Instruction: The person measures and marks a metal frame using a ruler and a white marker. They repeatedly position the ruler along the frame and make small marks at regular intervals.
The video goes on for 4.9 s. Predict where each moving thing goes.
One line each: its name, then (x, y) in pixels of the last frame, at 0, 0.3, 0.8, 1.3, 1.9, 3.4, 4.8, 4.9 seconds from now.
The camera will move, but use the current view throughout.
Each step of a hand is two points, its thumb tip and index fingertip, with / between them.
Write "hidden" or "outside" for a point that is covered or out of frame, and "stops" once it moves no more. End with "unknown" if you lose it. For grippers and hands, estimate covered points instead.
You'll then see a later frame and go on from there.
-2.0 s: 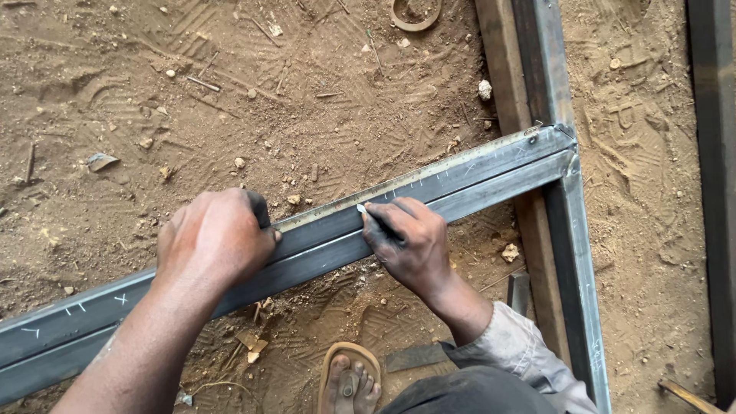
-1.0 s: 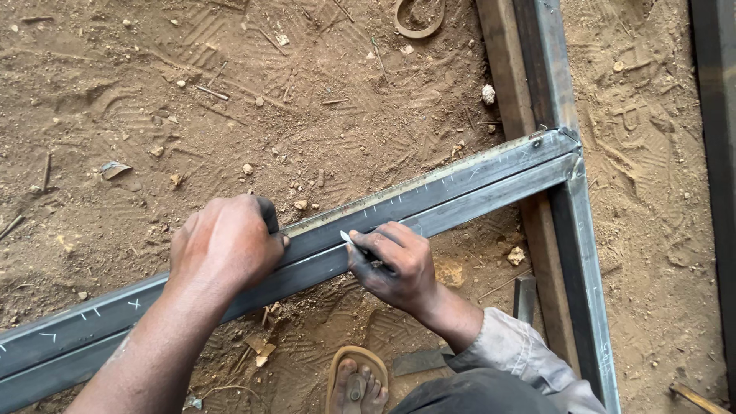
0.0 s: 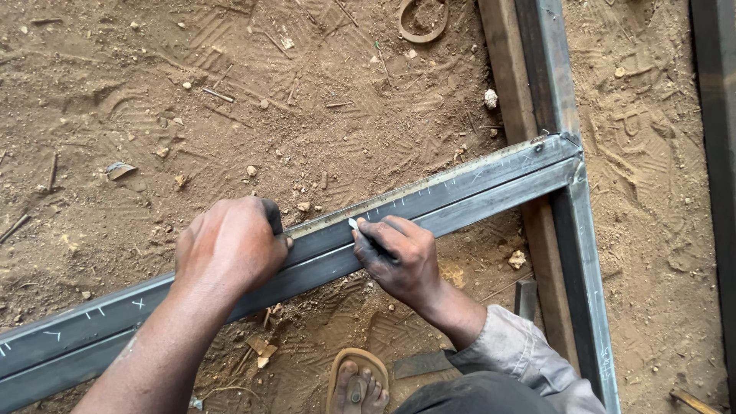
tape measure with extended blade: (291, 233) (292, 231) (293, 232) (291, 232) (285, 244) (174, 246) (183, 247) (184, 246)
white chalk marker: (354, 224) (354, 226) (346, 228) (346, 229) (397, 205) (336, 211) stops
left hand: (284, 242)/(273, 235) (282, 239)/(273, 232) (282, 238)/(276, 230) (284, 242)/(273, 232) (280, 254)/(263, 244) (164, 257)/(160, 244) (181, 260)/(171, 250) (179, 257)/(172, 250)
right hand: (355, 233)/(358, 223) (353, 238)/(360, 230) (348, 239)/(351, 226) (348, 242)/(355, 239) (401, 200)/(400, 196) (338, 215)/(342, 209) (336, 209)/(342, 209) (337, 214)/(344, 218)

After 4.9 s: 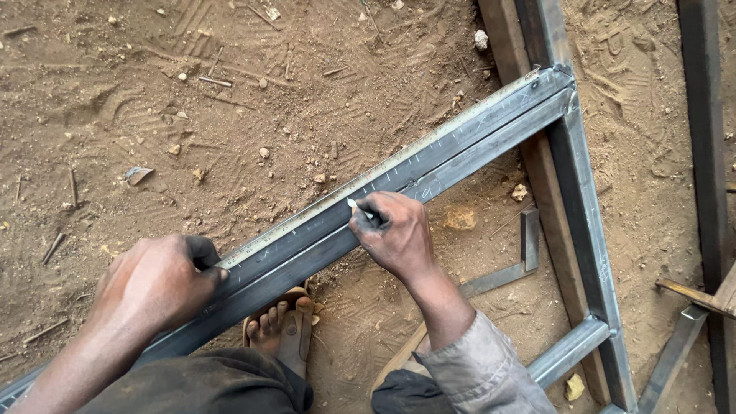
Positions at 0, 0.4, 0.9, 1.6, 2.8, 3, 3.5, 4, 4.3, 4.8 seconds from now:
tape measure with extended blade: (225, 265) (228, 265) (229, 264) (226, 262) (206, 271) (210, 272) stops
white chalk marker: (353, 205) (345, 211) (349, 210) (352, 225) (347, 228) (346, 227) (344, 224) (336, 219) stops
left hand: (225, 276)/(215, 269) (224, 278)/(218, 267) (225, 275)/(221, 266) (219, 273)/(218, 263) (201, 283)/(195, 271) (202, 285)/(198, 271) (206, 284)/(203, 274) stops
right hand: (356, 210)/(363, 211) (348, 218)/(352, 211) (350, 218)/(359, 216) (355, 227)/(359, 224) (349, 230)/(353, 227) (350, 229)/(351, 226) (346, 225)/(349, 224) (337, 223)/(341, 214) (336, 224)/(340, 212) (339, 226)/(346, 223)

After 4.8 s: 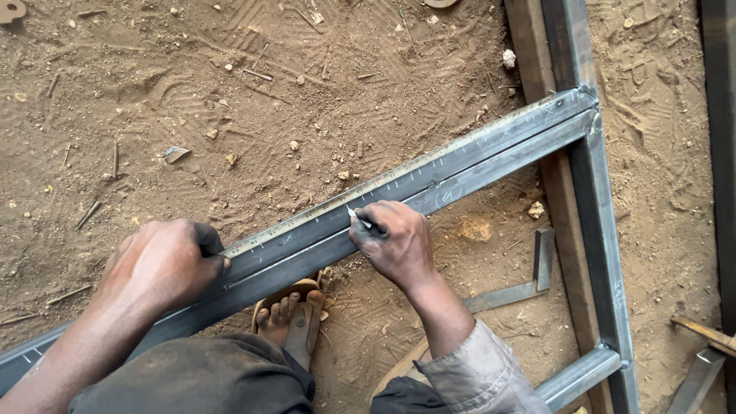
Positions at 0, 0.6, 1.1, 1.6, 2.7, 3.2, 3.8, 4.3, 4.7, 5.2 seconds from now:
white chalk marker: (352, 214) (340, 214) (345, 216) (345, 216) (349, 226) (350, 227) (342, 225) (330, 222) (330, 224) (342, 226)
right hand: (354, 219)/(360, 216) (344, 220)/(347, 210) (347, 220)/(350, 210) (347, 220)/(350, 211) (352, 229)/(357, 225) (352, 227)/(356, 225) (345, 229)/(350, 223) (331, 229)/(335, 217) (331, 227)/(339, 224) (343, 229)/(347, 223)

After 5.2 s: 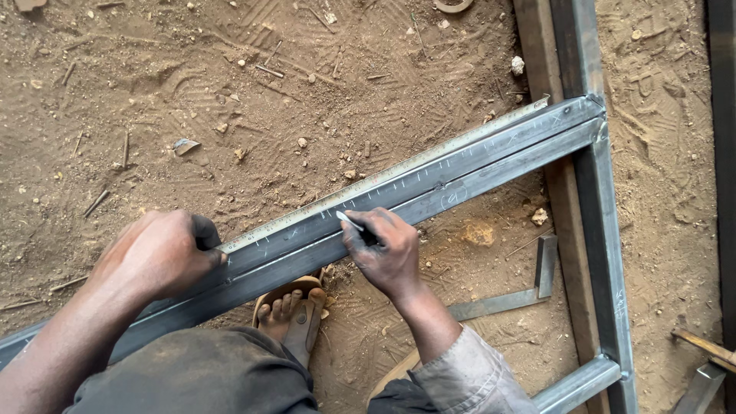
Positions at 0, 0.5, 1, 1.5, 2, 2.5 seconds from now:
tape measure with extended blade: (224, 248) (204, 242) (198, 259) (201, 264) (205, 271) (201, 281)
white chalk marker: (343, 217) (340, 216) (359, 221) (359, 216) (376, 199) (391, 197)
left hand: (218, 261)/(215, 249) (219, 237)/(210, 240) (230, 218)/(228, 232) (223, 212)/(232, 226) (226, 212)/(237, 231) (222, 222)/(235, 239)
right hand: (344, 220)/(348, 215) (341, 222)/(347, 214) (359, 224)/(362, 221) (360, 220)/(366, 221) (375, 204)/(379, 201) (392, 200)/(393, 201)

